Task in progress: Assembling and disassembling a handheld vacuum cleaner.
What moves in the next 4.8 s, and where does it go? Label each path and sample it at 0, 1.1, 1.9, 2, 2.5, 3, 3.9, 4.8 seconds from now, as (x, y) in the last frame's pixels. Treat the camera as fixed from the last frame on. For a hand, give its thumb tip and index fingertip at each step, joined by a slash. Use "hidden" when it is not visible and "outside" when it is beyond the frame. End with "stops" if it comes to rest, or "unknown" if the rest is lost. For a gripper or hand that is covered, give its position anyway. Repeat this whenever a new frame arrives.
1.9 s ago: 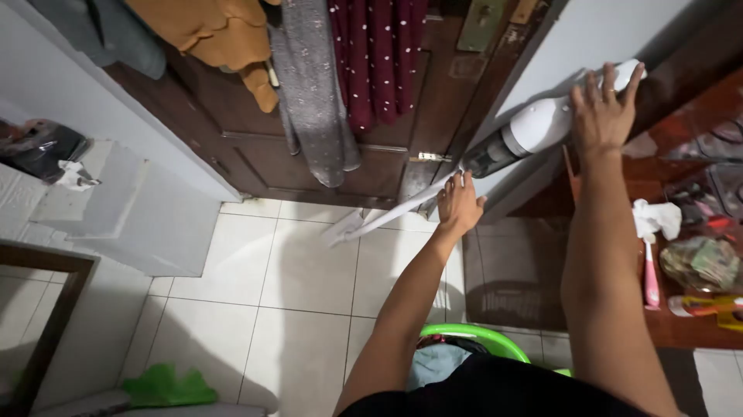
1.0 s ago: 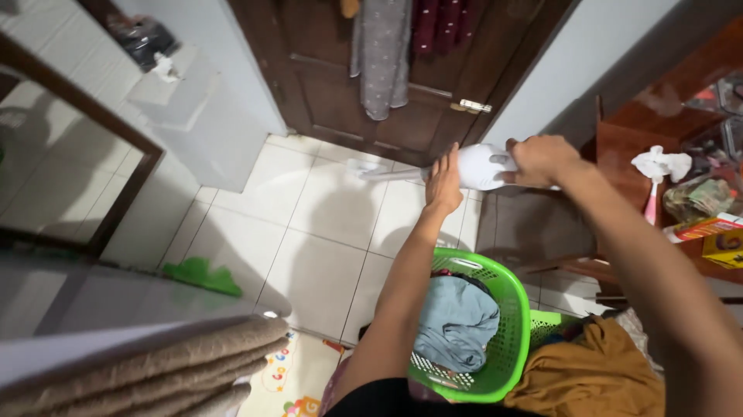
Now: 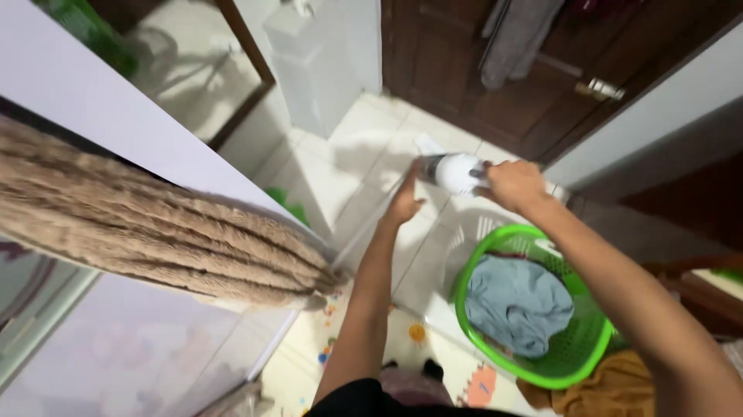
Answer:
white handheld vacuum body: (460, 174) (424, 204) (436, 212) (440, 215) (435, 224) (428, 236) (421, 239) (422, 243)
white vacuum tube with floor nozzle: (376, 214) (401, 190) (416, 190) (420, 186) (405, 170) (400, 177) (394, 180) (395, 180)
left hand: (421, 200)/(416, 159) (371, 231)/(363, 223) (405, 223)/(406, 223) (409, 216)/(411, 216) (404, 189)/(413, 188) (401, 198)/(415, 197) (395, 202)/(408, 201) (398, 205)/(407, 206)
right hand: (477, 194)/(493, 177) (423, 216)/(434, 220) (436, 227)/(446, 229) (440, 230)/(450, 232) (439, 242)/(446, 244) (431, 261)/(436, 257) (429, 260)/(429, 256) (425, 229)/(438, 231)

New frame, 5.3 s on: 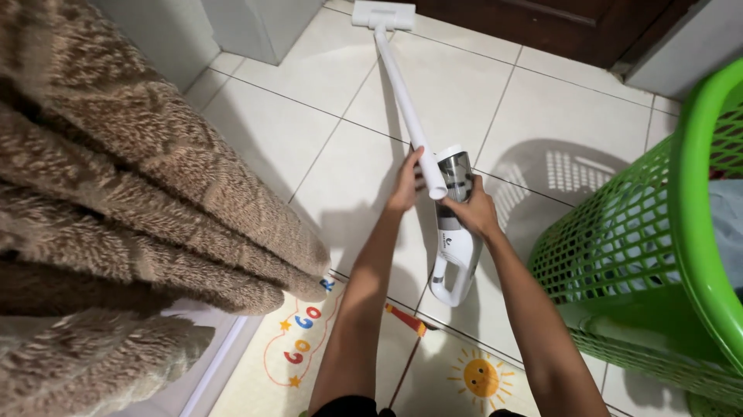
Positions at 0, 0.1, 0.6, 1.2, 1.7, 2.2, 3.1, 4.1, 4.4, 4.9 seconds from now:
white handheld vacuum body: (455, 232) (462, 236) (499, 268) (492, 289) (473, 289) (458, 291) (476, 313) (482, 306) (484, 306) (483, 312)
white vacuum tube with floor nozzle: (405, 104) (408, 105) (422, 92) (417, 99) (402, 105) (406, 103) (380, 123) (365, 117) stops
left hand: (419, 149)/(424, 150) (425, 146)/(426, 140) (449, 136)/(439, 135) (446, 159)/(449, 159) (431, 165)/(437, 169) (428, 152)/(431, 169) (425, 176)/(429, 184) (430, 179)/(418, 188) stops
right hand: (437, 199)/(471, 178) (442, 207)/(479, 181) (474, 240)/(513, 216) (452, 247)/(500, 226) (434, 245)/(472, 239) (424, 248)/(468, 227) (431, 274)/(472, 243) (436, 268)/(465, 233) (439, 268)/(463, 236) (438, 254)/(448, 250)

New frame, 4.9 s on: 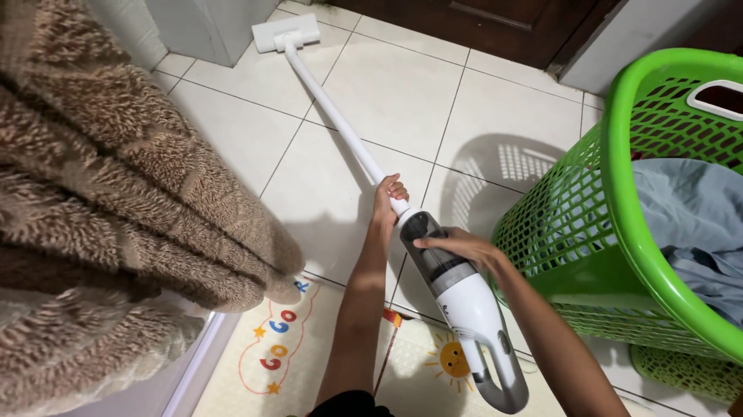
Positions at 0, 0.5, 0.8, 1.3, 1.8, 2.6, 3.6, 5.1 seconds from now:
white handheld vacuum body: (464, 301) (462, 300) (464, 302) (468, 306) (467, 299) (419, 237) (533, 334) hidden
white vacuum tube with floor nozzle: (337, 118) (339, 117) (335, 121) (336, 121) (334, 120) (346, 95) (381, 150) (399, 168)
left hand: (398, 173)/(389, 184) (398, 170)/(396, 175) (400, 178)/(395, 184) (400, 182)/(389, 192) (398, 178)/(390, 188) (375, 164)/(412, 175) (452, 248)/(450, 247) (374, 152)/(382, 167)
right hand: (419, 247)/(426, 243) (416, 254)/(427, 237) (416, 257)/(430, 235) (418, 258)/(429, 240) (422, 253)/(422, 243) (387, 179)/(408, 172) (411, 202)/(433, 179) (394, 178)/(407, 169)

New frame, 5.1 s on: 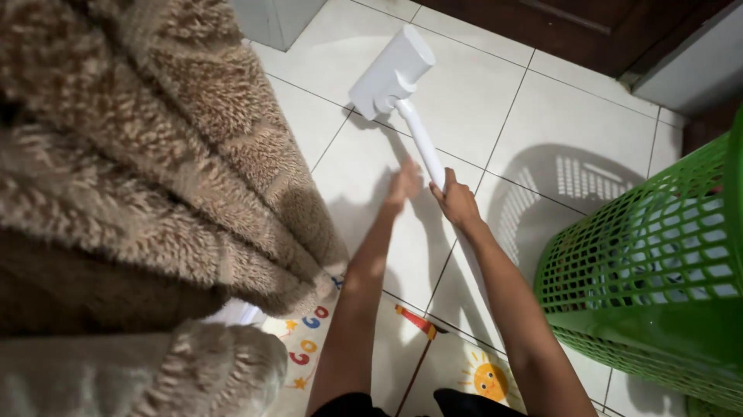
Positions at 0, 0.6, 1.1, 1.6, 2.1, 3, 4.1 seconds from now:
white vacuum tube with floor nozzle: (437, 174) (433, 191) (440, 185) (440, 190) (436, 194) (435, 197) (441, 188)
left hand: (410, 154)/(416, 170) (377, 86)/(385, 96) (376, 97)/(391, 100) (404, 78)/(407, 90) (381, 100)/(391, 102) (368, 113)/(386, 116) (368, 110)/(382, 113)
right hand: (430, 184)/(445, 175) (424, 194)/(429, 187) (440, 194)/(434, 192) (435, 205)/(436, 203) (433, 212)/(449, 205) (433, 215)/(450, 209) (449, 207)/(461, 203)

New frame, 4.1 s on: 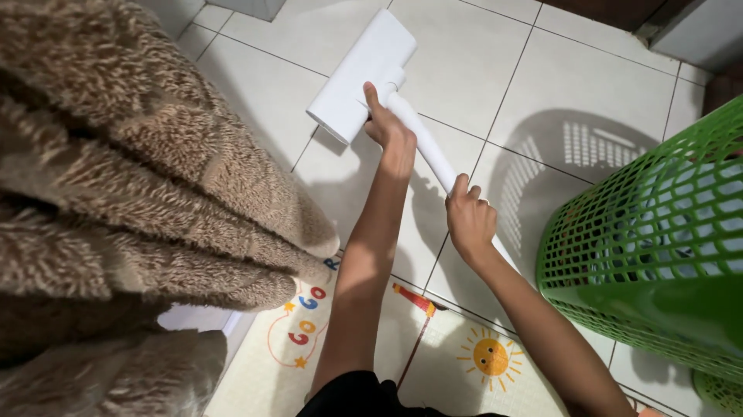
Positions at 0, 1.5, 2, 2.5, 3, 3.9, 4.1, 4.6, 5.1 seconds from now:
white handheld vacuum body: hidden outside (508, 369) (491, 327) (449, 278) (496, 218) (493, 204) (596, 98) (689, 5)
white vacuum tube with floor nozzle: (443, 174) (416, 167) (410, 145) (407, 115) (367, 87) (370, 38) outside outside outside
left hand: (364, 86)/(381, 90) (404, 168)/(411, 170) (437, 196)/(454, 200) (428, 158)/(422, 154) (401, 199)/(440, 205) (406, 161)/(466, 160) (420, 169)/(494, 162) (445, 62)/(530, 79) outside/(517, 95)
right hand: (452, 194)/(465, 191) (444, 241)/(453, 219) (435, 190)/(456, 171) (446, 248)/(455, 218) (405, 189)/(426, 170) (471, 236)/(493, 131) (462, 213)/(507, 109) (730, 140)/(735, 211) outside

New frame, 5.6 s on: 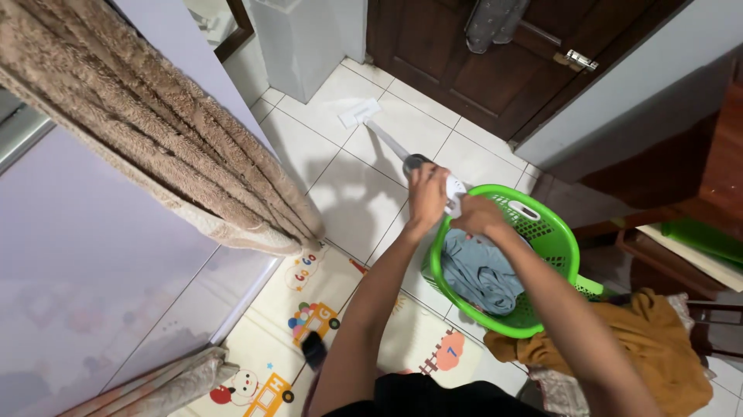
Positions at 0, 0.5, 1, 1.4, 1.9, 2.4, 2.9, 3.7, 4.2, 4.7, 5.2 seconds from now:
white handheld vacuum body: (446, 188) (433, 140) (436, 121) (476, 130) (484, 136) (469, 146) (462, 149) (430, 139) (387, 109) (365, 102) (355, 102)
white vacuum tube with floor nozzle: (384, 137) (388, 110) (387, 97) (416, 121) (430, 131) (416, 147) (410, 145) (374, 145) (332, 117) (310, 107) (298, 104)
left hand: (444, 182)/(444, 171) (447, 172)/(461, 141) (445, 143)/(464, 115) (501, 147)/(515, 116) (518, 150)/(526, 124) (507, 155)/(514, 131) (487, 161)/(497, 141) (458, 146)/(464, 130) (413, 111)/(417, 96) (396, 105)/(396, 91) (382, 109)/(383, 92)
right hand: (451, 225)/(462, 212) (449, 172)/(461, 151) (451, 146)/(461, 134) (507, 148)/(514, 141) (509, 157)/(517, 150) (505, 154)/(513, 144) (492, 161)/(495, 150) (468, 148)/(468, 143) (425, 112)/(428, 110) (400, 109)/(402, 110) (390, 113)/(392, 113)

